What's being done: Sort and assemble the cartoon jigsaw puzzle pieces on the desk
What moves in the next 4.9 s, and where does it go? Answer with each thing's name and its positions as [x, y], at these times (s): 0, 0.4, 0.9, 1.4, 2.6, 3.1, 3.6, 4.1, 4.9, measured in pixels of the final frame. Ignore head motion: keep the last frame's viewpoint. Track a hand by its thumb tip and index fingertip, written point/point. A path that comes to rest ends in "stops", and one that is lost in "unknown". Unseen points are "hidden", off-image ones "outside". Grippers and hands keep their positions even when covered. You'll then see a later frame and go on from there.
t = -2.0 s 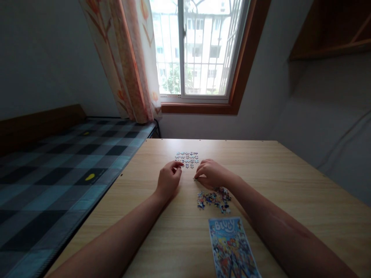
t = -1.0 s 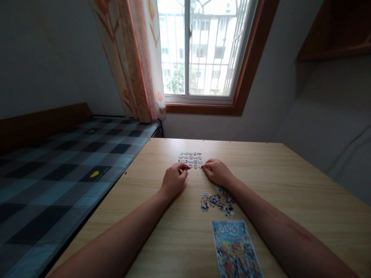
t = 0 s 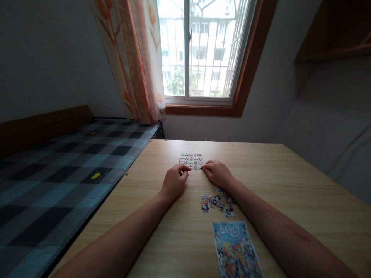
left hand: [186, 172]/[190, 171] [188, 174]/[193, 174] [203, 196]/[205, 191] [204, 196]/[198, 191] [206, 197]/[194, 194] [206, 200]/[195, 197] [206, 199]/[194, 196] [205, 195]/[194, 194] [207, 199]/[206, 199]
right hand: [203, 168]/[201, 171] [211, 164]/[207, 164] [219, 158]/[216, 157] [224, 157]/[221, 155] [219, 197]/[216, 197] [220, 203]/[216, 199] [219, 202]/[218, 200] [221, 183]/[219, 185] [225, 185]/[215, 182]

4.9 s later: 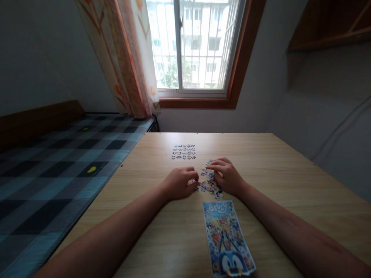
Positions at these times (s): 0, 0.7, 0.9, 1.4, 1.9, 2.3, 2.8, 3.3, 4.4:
blue-purple jigsaw piece: hidden [201, 196] [195, 199] [186, 200] [174, 169] [172, 163] stops
left hand: [198, 184]/[196, 185] [197, 200]/[200, 203] [191, 203]/[193, 203] [185, 203]/[183, 198] [173, 171]/[175, 173] [172, 163]/[172, 164] [172, 162]/[171, 164] [172, 162]/[171, 162] [171, 160]/[171, 161]
right hand: [215, 171]/[205, 169] [219, 167]/[211, 169] [218, 167]/[212, 169] [220, 166]/[213, 169] [221, 165]/[215, 168] [223, 164]/[217, 167] [223, 165]/[216, 167] [224, 164]/[217, 166] [215, 193]/[211, 193]

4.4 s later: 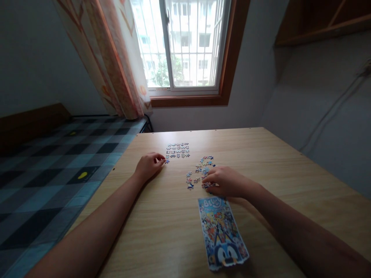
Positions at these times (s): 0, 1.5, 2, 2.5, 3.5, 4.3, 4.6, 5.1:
pinkish multicolored jigsaw piece: hidden hidden hidden hidden hidden [200, 180] [185, 169] [172, 171]
dark blue and white jigsaw piece: hidden hidden [203, 176] [217, 166] hidden hidden hidden hidden
right hand: [210, 189]/[205, 190] [204, 179]/[203, 178] [203, 179]/[205, 178] [219, 163]/[218, 165] [203, 178]/[200, 176] [202, 179]/[201, 177] [186, 170]/[187, 170] [177, 163]/[177, 166]

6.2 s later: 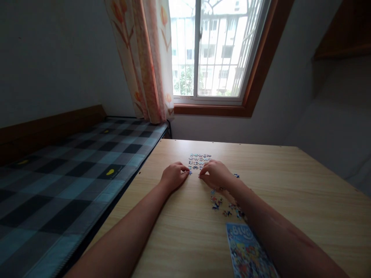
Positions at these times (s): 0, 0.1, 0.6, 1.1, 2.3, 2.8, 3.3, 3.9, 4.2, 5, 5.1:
left hand: [189, 171]/[189, 172] [189, 172]/[190, 172] [189, 172]/[190, 173] [189, 172]/[190, 172] [184, 162]/[183, 156] [185, 162]/[184, 157] [184, 163]/[184, 159] [184, 163]/[185, 160] [185, 163]/[185, 161] stops
right hand: [201, 175]/[200, 176] [200, 176]/[199, 177] [197, 174]/[196, 176] [196, 174]/[195, 176] [285, 119]/[277, 117] [246, 187]/[239, 182] [239, 193]/[236, 188] [248, 185]/[245, 186] [254, 186]/[252, 188] [253, 192]/[245, 189] [251, 197]/[243, 193]

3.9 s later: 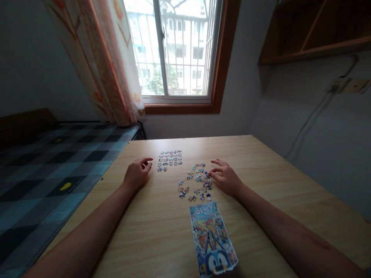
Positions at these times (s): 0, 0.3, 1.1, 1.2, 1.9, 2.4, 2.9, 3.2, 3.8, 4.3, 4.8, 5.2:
small multicolored jigsaw piece: hidden hidden hidden hidden [205, 184] [214, 169] [208, 182] [199, 189] [175, 176] [174, 174] [171, 169] [171, 168]
left hand: [151, 163]/[153, 160] [152, 164]/[154, 162] [152, 164]/[155, 164] [152, 164]/[155, 164] [152, 165]/[155, 164] [157, 165]/[160, 165] [194, 188]/[197, 186] [197, 192]/[198, 191] [173, 176]/[175, 176] [170, 181]/[173, 178] [170, 175]/[172, 171] [171, 174]/[172, 171]
right hand: [211, 173]/[209, 175] [216, 173]/[215, 175] [214, 178]/[208, 177] [213, 182]/[206, 181] [207, 185]/[206, 183] [215, 170]/[216, 172] [211, 183]/[211, 184] [204, 191]/[204, 193] [219, 171]/[215, 170] [216, 175]/[212, 174] [215, 174]/[212, 174] [218, 171]/[214, 171]

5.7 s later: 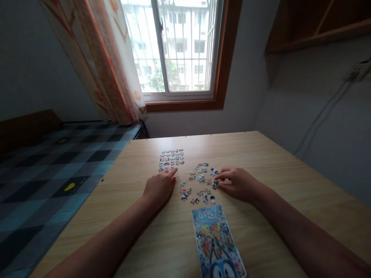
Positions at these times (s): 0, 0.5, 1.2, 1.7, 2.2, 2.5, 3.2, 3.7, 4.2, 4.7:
pale patterned jigsaw piece: [217, 182] [216, 181] [201, 191] [199, 189] [180, 176] [173, 169] stops
left hand: [173, 178]/[176, 170] [175, 179]/[178, 172] [200, 197]/[199, 197] [194, 191]/[197, 192] [177, 176]/[178, 178] [168, 173]/[172, 169] [168, 174]/[168, 164] [172, 177]/[172, 170] [172, 176]/[172, 170] [176, 178]/[177, 174]
right hand: [220, 185]/[214, 182] [219, 182]/[216, 184] [206, 194]/[202, 195] [204, 193]/[199, 192] [214, 177]/[211, 177] [216, 176]/[212, 175] [216, 177]/[212, 177] stops

